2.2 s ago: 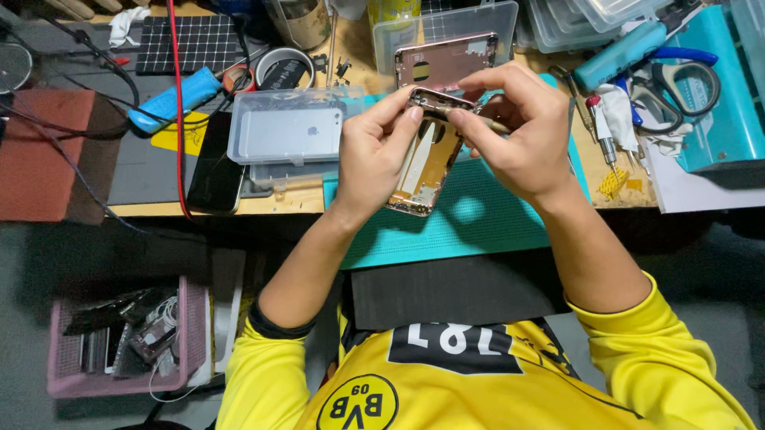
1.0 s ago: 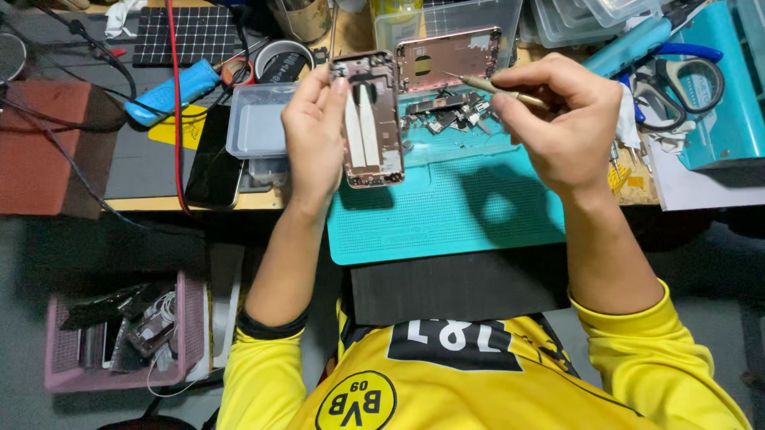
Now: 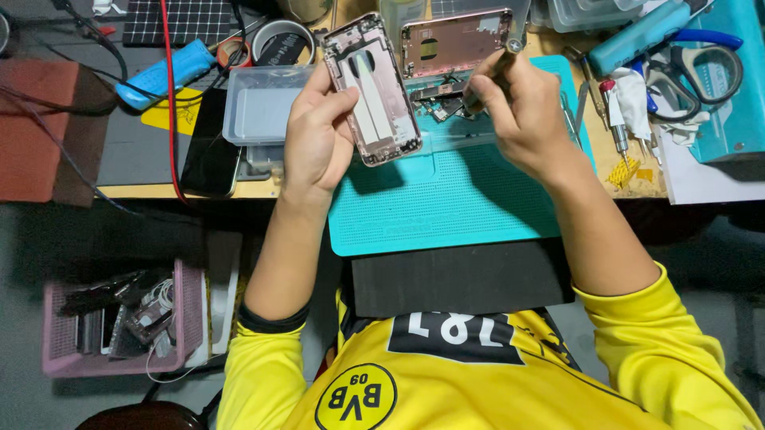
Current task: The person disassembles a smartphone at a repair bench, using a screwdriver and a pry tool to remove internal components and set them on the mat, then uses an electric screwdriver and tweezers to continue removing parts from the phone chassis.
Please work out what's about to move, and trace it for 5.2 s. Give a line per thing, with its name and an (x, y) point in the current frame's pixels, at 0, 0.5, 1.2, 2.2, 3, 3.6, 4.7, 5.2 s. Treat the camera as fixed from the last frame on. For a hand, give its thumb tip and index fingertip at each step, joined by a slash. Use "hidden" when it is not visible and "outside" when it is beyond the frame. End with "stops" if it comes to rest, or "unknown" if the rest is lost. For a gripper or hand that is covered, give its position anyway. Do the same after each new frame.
rose gold phone chassis with white adhesive strips: (372, 91) (411, 114) (427, 126) (425, 130) (422, 131) (425, 133) stops
bronze precision screwdriver: (493, 72) (544, 45) (465, 104) (461, 105) (458, 106) (463, 110) (467, 112) (471, 108)
left hand: (352, 88)/(357, 47) (393, 94)/(404, 60) (408, 98)/(420, 68) (411, 102)/(420, 68) (404, 103)/(410, 67) (410, 106)/(414, 63) stops
right hand: (477, 77)/(479, 79) (531, 51)/(530, 51) (460, 108)/(471, 100) (448, 106)/(464, 99) (443, 105)/(444, 89) (447, 108)/(450, 97) (453, 109)/(458, 96) (457, 110)/(459, 95)

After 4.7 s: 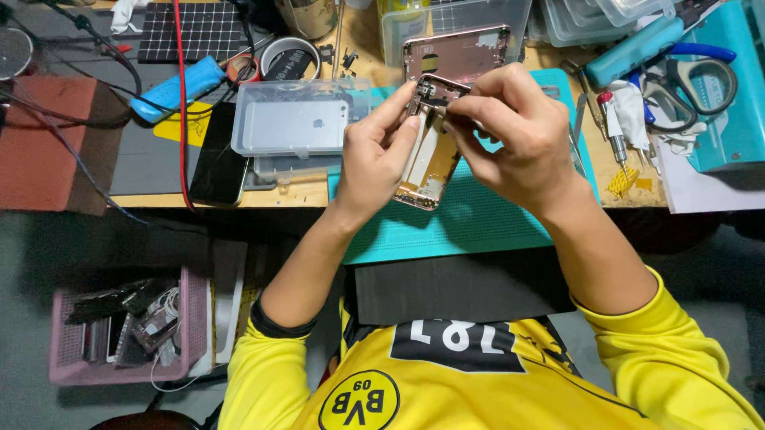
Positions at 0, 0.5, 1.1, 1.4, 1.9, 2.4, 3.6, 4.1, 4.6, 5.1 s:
rose gold phone chassis with white adhesive strips: (432, 143) (431, 142) (431, 140) (431, 138) (379, 117) (355, 97) (427, 131) (427, 137) (422, 147) (424, 147)
bronze precision screwdriver: (467, 123) (471, 120) (468, 117) (469, 116) (527, 91) (518, 113) (496, 128) (472, 129) (451, 144) (446, 142)
left hand: (416, 121)/(416, 79) (416, 119)/(417, 79) (415, 117)/(415, 76) (416, 115)/(416, 77) (359, 97)/(347, 57) (332, 96)/(332, 52) (409, 115)/(413, 71) (399, 128)/(422, 89) (396, 142)/(419, 89) (401, 141)/(423, 90)
right hand: (453, 121)/(459, 108) (458, 122)/(459, 107) (454, 118)/(462, 105) (455, 116)/(461, 103) (522, 97)/(502, 85) (504, 109)/(494, 88) (477, 131)/(484, 117) (456, 130)/(468, 121) (441, 150)/(440, 130) (441, 149)/(441, 134)

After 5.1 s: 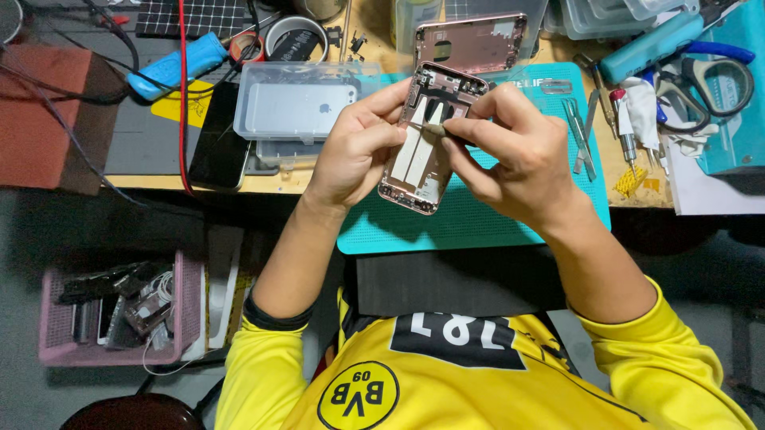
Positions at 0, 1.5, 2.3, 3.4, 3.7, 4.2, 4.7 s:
rose gold phone chassis with white adhesive strips: (430, 139) (457, 111) (456, 121) (452, 121) (452, 118) (450, 118) (433, 110)
bronze precision screwdriver: (454, 134) (483, 119) (475, 124) (479, 122) (479, 120) (477, 123) (506, 110)
left hand: (408, 131)/(431, 79) (435, 101)/(448, 53) (431, 108)/(437, 69) (427, 116)/(433, 77) (427, 113)/(437, 73) (424, 112)/(434, 74) (408, 105)/(417, 69)
right hand: (448, 141)/(450, 125) (475, 116)/(477, 107) (460, 124)/(467, 111) (463, 120)/(462, 105) (459, 121)/(463, 101) (459, 127)/(465, 109) (487, 113)/(492, 99)

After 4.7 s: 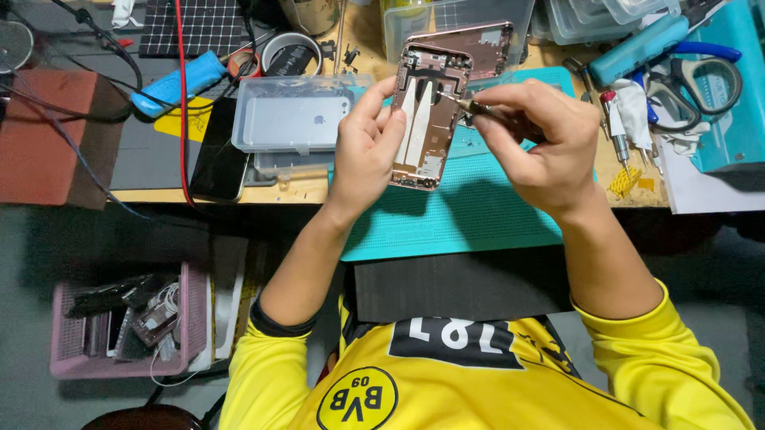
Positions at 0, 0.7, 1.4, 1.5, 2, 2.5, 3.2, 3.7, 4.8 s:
rose gold phone chassis with white adhesive strips: (428, 117) (426, 118) (430, 114) (432, 113) (436, 111) (414, 105) (419, 106) (466, 166) (447, 101)
bronze precision screwdriver: (497, 115) (479, 109) (471, 114) (464, 116) (438, 132) (475, 104) (512, 71) (528, 80) (451, 142)
left hand: (403, 113)/(410, 78) (403, 112)/(413, 77) (396, 108)/(415, 75) (399, 109)/(415, 72) (409, 124)/(423, 76) (385, 105)/(394, 73) (343, 88)/(365, 58) (424, 152)/(445, 163) (403, 140)/(424, 93)
right hand: (479, 118)/(483, 105) (473, 108)/(467, 89) (450, 118)/(455, 101) (447, 124)/(452, 107) (427, 137)/(424, 125) (461, 114)/(470, 106) (485, 84)/(481, 85) (504, 91)/(501, 84) (453, 151)/(449, 134)

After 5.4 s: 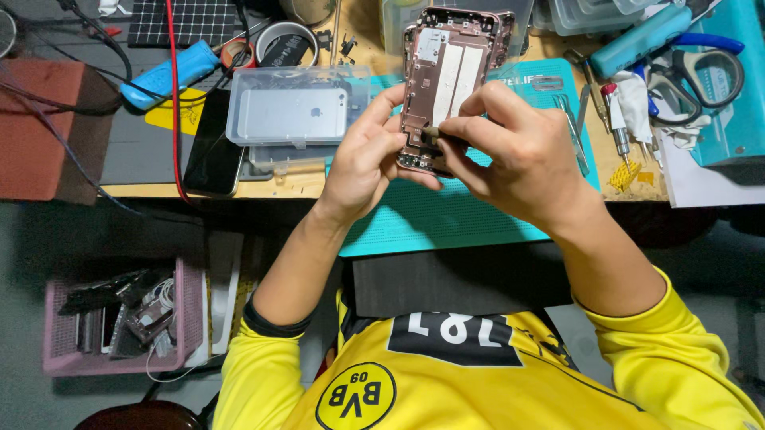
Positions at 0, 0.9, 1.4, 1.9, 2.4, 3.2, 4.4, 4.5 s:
rose gold phone chassis with white adhesive strips: (446, 92) (445, 87) (458, 71) (481, 55) (483, 56) (475, 59) (352, 47) (356, 49)
bronze precision screwdriver: (447, 136) (449, 142) (459, 126) (487, 112) (489, 113) (489, 115) (524, 80) (524, 73)
left hand: (404, 134)/(421, 84) (422, 132)/(421, 83) (430, 124)/(428, 73) (453, 110)/(458, 55) (458, 109)/(462, 55) (451, 110)/(455, 59) (323, 76)/(354, 48) (324, 75)/(362, 52)
right hand: (445, 142)/(444, 127) (437, 141)/(431, 125) (447, 130)/(442, 114) (469, 110)/(479, 94) (472, 115)/(478, 95) (475, 119)/(474, 99) (493, 91)/(485, 65) (495, 83)/(488, 74)

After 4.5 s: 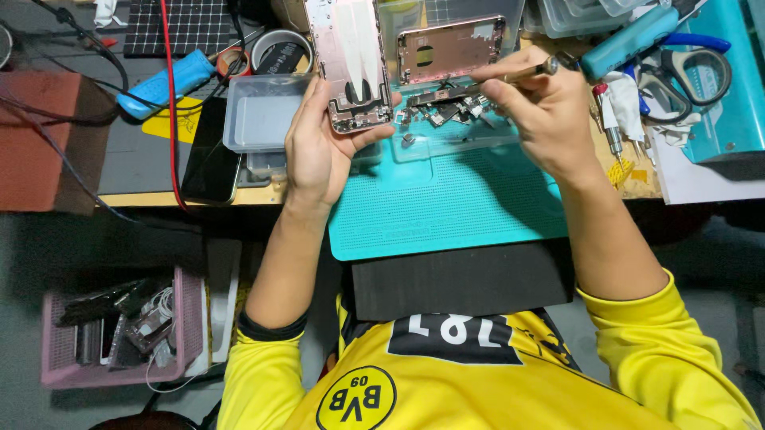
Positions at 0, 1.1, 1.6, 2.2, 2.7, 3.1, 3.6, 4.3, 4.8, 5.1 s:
rose gold phone chassis with white adhesive strips: (350, 55) (428, 66) (441, 74) (441, 73) (442, 73) (439, 69) (434, 73) (434, 74) (432, 71) (430, 68)
bronze precision screwdriver: (516, 75) (460, 116) (447, 129) (447, 130) (446, 129) (444, 128) (437, 131) (436, 133) (450, 130) (450, 128)
left hand: (319, 81)/(357, 58) (379, 80)/(425, 75) (389, 85)/(429, 84) (389, 85)/(428, 83) (388, 86)/(427, 81) (387, 84)/(429, 83) (389, 91)/(425, 87) (390, 91)/(427, 86) (385, 87)/(433, 85) (380, 82)/(435, 81)
right hand: (489, 86)/(481, 77) (459, 129)/(457, 107) (443, 138)/(452, 123) (441, 139)/(450, 124) (440, 136)/(449, 122) (432, 133)/(437, 119) (431, 132)/(428, 124) (433, 139)/(423, 121) (436, 138)/(432, 118) (433, 135)/(433, 115)

